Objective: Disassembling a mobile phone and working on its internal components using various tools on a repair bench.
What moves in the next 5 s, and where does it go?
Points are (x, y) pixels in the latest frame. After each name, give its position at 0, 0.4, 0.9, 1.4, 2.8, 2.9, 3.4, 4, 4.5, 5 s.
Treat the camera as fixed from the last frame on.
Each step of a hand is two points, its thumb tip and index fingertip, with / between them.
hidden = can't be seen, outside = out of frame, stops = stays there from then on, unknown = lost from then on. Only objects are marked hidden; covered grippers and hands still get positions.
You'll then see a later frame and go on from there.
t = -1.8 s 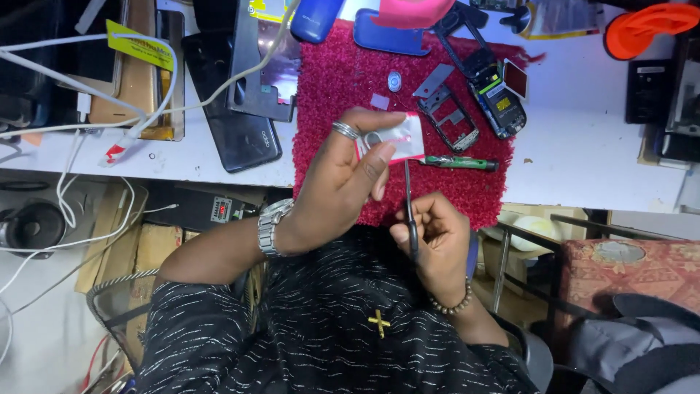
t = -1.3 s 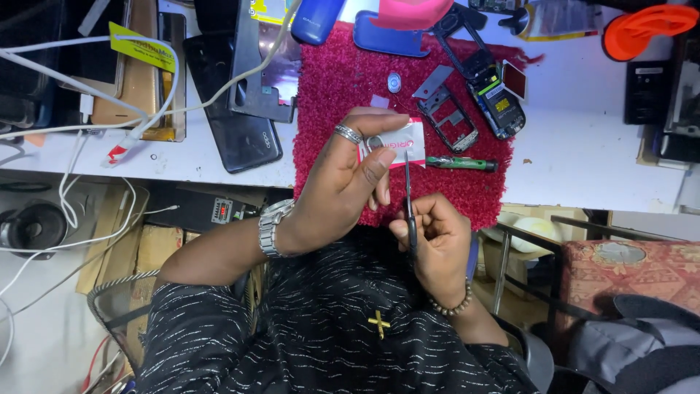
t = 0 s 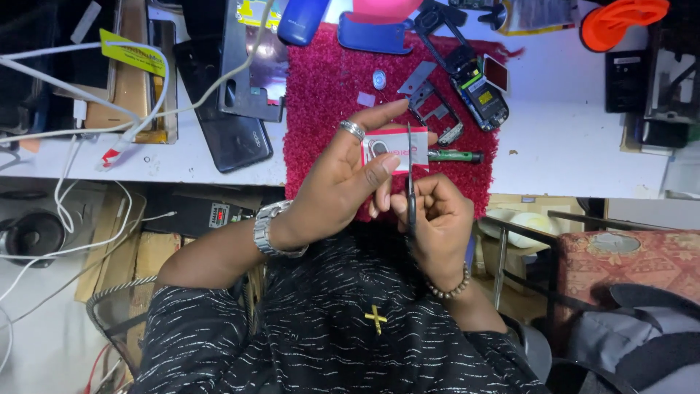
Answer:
black-handled scissors: (411, 182) (443, 187) (584, 129) (591, 106) (579, 111) stops
small red-edged plastic packet: (394, 150) (402, 146) (406, 134) hidden (285, 89) (283, 91) (277, 123) stops
clear plastic strip with red ends: (420, 149) (435, 135) (495, 155) (542, 171) stops
small black oval speaker with wires: (378, 149) (395, 142) hidden hidden hidden hidden hidden hidden hidden hidden
left hand: (395, 160)/(404, 106) (412, 152)/(418, 108) (410, 135)/(419, 108) (561, 136)/(576, 123) (322, 119)/(304, 75) (319, 122)/(299, 78) (381, 183)/(394, 154) (406, 200)/(405, 183) (392, 160)/(388, 158) (410, 178)/(409, 135)
right hand: (394, 198)/(408, 204) (425, 178)/(440, 178) (574, 146)/(604, 146) (591, 126)/(593, 128) (554, 130)/(559, 130) (568, 135)/(573, 122) (398, 178)/(394, 173) (470, 118)/(533, 69) (472, 113)/(552, 69) (470, 133)/(557, 96)

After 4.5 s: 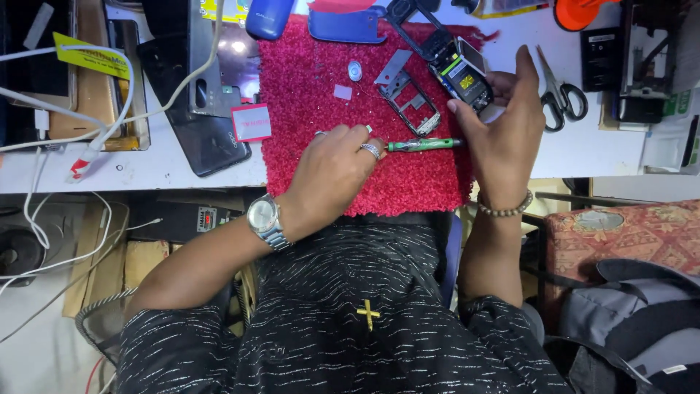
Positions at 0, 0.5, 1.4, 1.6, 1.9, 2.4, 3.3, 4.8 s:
opened keypad phone with loose screen: (448, 61) (440, 71) (360, 160) (350, 157) stops
small black oval speaker with wires: hidden hidden (294, 151) (307, 151) (328, 173) (344, 213) (336, 199) (322, 192)
left hand: (373, 152)/(369, 151) (391, 171)/(387, 127) (303, 160)/(290, 111) (307, 159)/(307, 118) (321, 176)/(322, 122) (343, 214)/(353, 172) (340, 208)/(355, 190) (330, 199)/(336, 176)
right hand: (450, 100)/(526, 50) (449, 121)/(532, 78) (386, 196)/(425, 152) (384, 203)/(424, 151) (373, 183)/(377, 162) (367, 214)/(378, 212) (365, 222)/(372, 215) (372, 207)/(376, 191)

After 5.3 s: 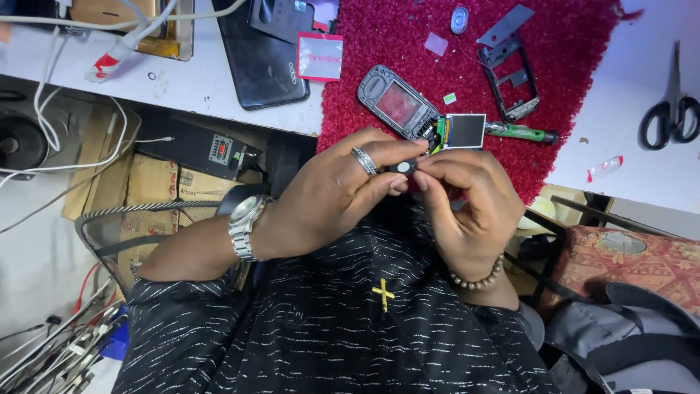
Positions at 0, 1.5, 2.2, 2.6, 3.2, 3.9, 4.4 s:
small black oval speaker with wires: (404, 167) (405, 179) (405, 177) (404, 180) (403, 185) (412, 181) (455, 146)
white oval adhesive backing ring: hidden (405, 179) (405, 177) (404, 180) (403, 185) (408, 194) (354, 111)
left hand: (399, 179)/(422, 143) (389, 165)/(409, 153) (397, 173)/(401, 157) (394, 173)/(392, 166) (395, 175)/(388, 174) (404, 202)/(392, 197) (351, 121)/(350, 104)
right hand: (419, 168)/(426, 167) (419, 187)/(418, 188) (418, 186)/(418, 188) (416, 190)/(414, 193) (412, 194)/(413, 197) (427, 191)/(424, 195) (464, 148)/(477, 145)

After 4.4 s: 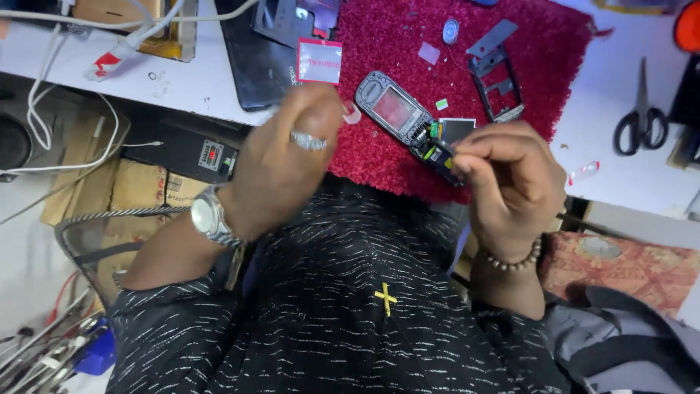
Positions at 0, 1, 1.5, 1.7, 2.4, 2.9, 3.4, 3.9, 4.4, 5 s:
small black oval speaker with wires: (446, 148) (369, 96) (374, 86) (376, 84) (375, 81) (374, 85) (373, 85) (375, 84) stops
left hand: (348, 123)/(347, 106) (372, 108)/(366, 80) (384, 97)/(364, 77) (385, 99)/(365, 77) (357, 96)/(363, 88) (399, 124)/(364, 78) (400, 122)/(362, 80) (400, 121)/(364, 81) (401, 124)/(371, 77) (400, 127)/(371, 78)
right hand: (454, 149)/(466, 147) (387, 93)/(384, 88) (393, 87)/(392, 71) (391, 77)/(390, 68) (384, 69)/(395, 68) (387, 75)/(395, 71) (381, 74)/(393, 74) (381, 72)/(395, 72) (385, 72)/(397, 72) (390, 60)/(393, 57)

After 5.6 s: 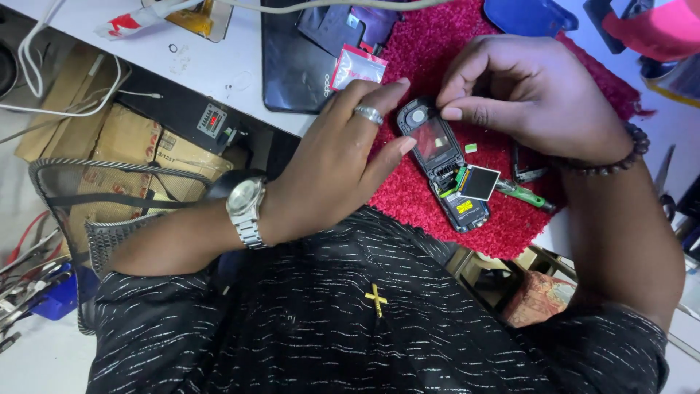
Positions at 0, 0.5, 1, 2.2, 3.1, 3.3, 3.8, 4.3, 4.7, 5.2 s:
left hand: (409, 138)/(402, 82) (420, 135)/(424, 114) (422, 140)/(421, 121) (404, 149)/(416, 105) (418, 135)/(414, 117) (416, 134)/(417, 111) (416, 132)/(429, 96) (414, 131)/(430, 114) stops
right hand: (446, 111)/(451, 100) (453, 124)/(456, 111) (449, 128)/(449, 116) (423, 122)/(437, 115) (453, 128)/(453, 118) (455, 138)/(453, 127) (458, 149)/(454, 137) (457, 152)/(460, 148) (468, 147)/(461, 143) (451, 149)/(447, 139)

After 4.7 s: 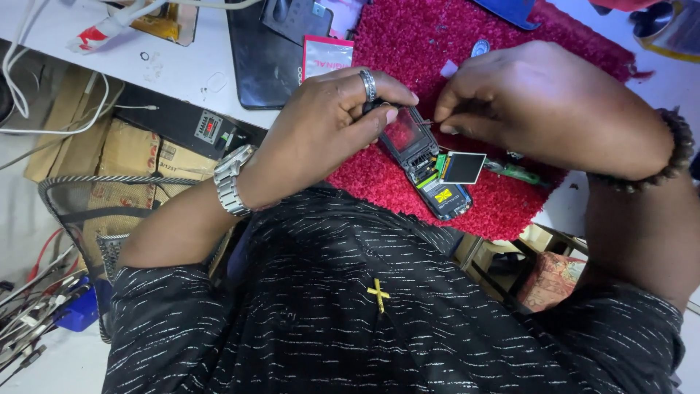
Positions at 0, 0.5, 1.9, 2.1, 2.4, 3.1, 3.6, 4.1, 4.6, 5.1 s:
opened keypad phone with loose screen: (421, 158) (421, 158) (415, 166) (413, 164) (411, 162) (406, 176) (407, 163) (402, 155) (409, 161) (415, 163)
left hand: (392, 113)/(411, 100) (391, 113)/(408, 99) (414, 105)/(407, 102) (410, 99)/(402, 101) (408, 97)/(399, 96) (404, 101)/(397, 96) stops
right hand: (449, 126)/(443, 123) (430, 130)/(427, 120) (448, 206)/(460, 131) (445, 200)/(454, 145) (432, 192)/(449, 145) (390, 155)/(414, 132) (411, 183)/(439, 164) (377, 177)/(409, 152) (397, 188)/(426, 163) (412, 194)/(447, 161)

